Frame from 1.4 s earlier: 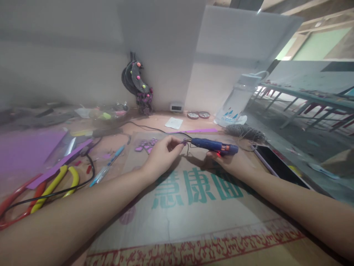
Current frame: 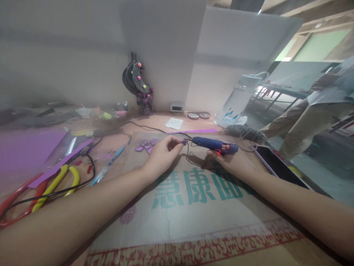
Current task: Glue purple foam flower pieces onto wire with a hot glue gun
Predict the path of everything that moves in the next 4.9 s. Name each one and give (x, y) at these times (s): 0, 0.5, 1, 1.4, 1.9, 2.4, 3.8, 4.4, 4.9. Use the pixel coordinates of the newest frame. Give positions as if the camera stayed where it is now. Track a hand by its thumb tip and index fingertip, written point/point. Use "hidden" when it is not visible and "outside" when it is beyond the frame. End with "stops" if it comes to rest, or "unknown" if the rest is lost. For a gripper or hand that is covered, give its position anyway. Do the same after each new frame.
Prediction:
blue hot glue gun: (214, 145) (214, 145) (213, 145) (213, 148) (217, 137) (202, 121) (190, 119) stops
purple foam flower on wire: (184, 142) (184, 142) (184, 141) (184, 141) (186, 143) (186, 147) (188, 144) (189, 148) (190, 150)
left hand: (182, 145)/(181, 146) (182, 144)/(181, 145) (182, 145)/(181, 145) (182, 144)/(181, 145) (183, 145)/(182, 147) (185, 149)/(184, 150) (185, 147)/(184, 147) (186, 150)/(186, 151) (187, 152)/(186, 154)
right hand: (205, 150)/(213, 152) (206, 150)/(212, 152) (205, 151)/(214, 154) (206, 152)/(214, 155) (211, 142)/(210, 147) (200, 129)/(200, 125) (196, 153)/(197, 146) (198, 150)/(196, 148) (199, 151)/(196, 153)

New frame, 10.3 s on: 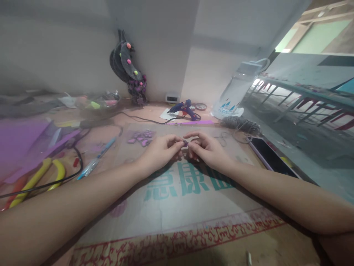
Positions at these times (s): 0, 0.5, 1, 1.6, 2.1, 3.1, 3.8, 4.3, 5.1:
right hand: (188, 143)/(185, 138) (187, 143)/(189, 144) (186, 144)/(188, 144) (187, 142)/(190, 145) (186, 144)/(184, 140) (190, 140)/(187, 140) (189, 141)/(189, 145) stops

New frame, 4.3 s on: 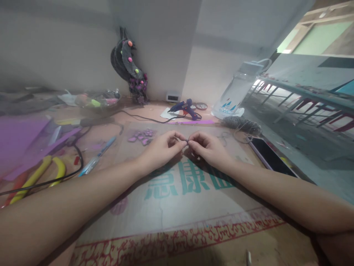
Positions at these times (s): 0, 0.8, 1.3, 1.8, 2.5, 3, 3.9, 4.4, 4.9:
right hand: (188, 142)/(190, 145) (189, 141)/(190, 144) (188, 142)/(190, 145) (188, 141)/(191, 145) (191, 139)/(188, 142) (195, 136)/(188, 136) (196, 134)/(195, 146) (194, 137)/(193, 140) (189, 144)/(189, 132)

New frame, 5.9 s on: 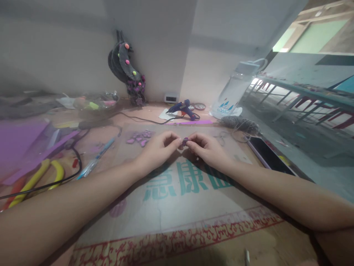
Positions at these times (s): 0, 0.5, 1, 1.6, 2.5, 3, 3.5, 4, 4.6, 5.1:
gray twine bundle: (239, 123) (239, 123) (239, 123) (239, 123) (239, 123) (239, 123) (237, 119) (237, 116) (237, 123) (237, 123)
left hand: (183, 140)/(181, 146) (180, 137)/(180, 147) (172, 137)/(178, 137) (178, 137)/(180, 140) (182, 142)/(180, 144) (184, 143)/(183, 145) stops
right hand: (186, 142)/(187, 145) (185, 144)/(187, 147) (185, 144)/(187, 146) (185, 143)/(187, 145) (188, 140)/(186, 145) (187, 142)/(186, 146) (217, 128)/(212, 125) (237, 121)/(236, 119) (242, 114)/(239, 108) (188, 147)/(183, 142)

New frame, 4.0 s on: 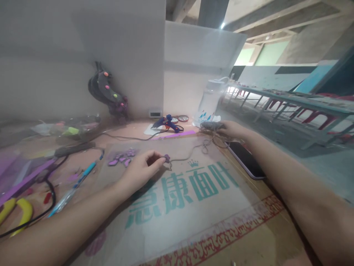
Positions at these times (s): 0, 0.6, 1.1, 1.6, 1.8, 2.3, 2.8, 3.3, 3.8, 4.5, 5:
right hand: (216, 129)/(215, 128) (218, 123)/(216, 118) (169, 162)/(165, 157) (170, 160)/(170, 163) (169, 158)/(172, 165) (172, 158)/(172, 169) (172, 155)/(170, 159) (169, 161)/(171, 164) (170, 160)/(171, 163) (183, 145)/(181, 144) (176, 131)/(174, 124)

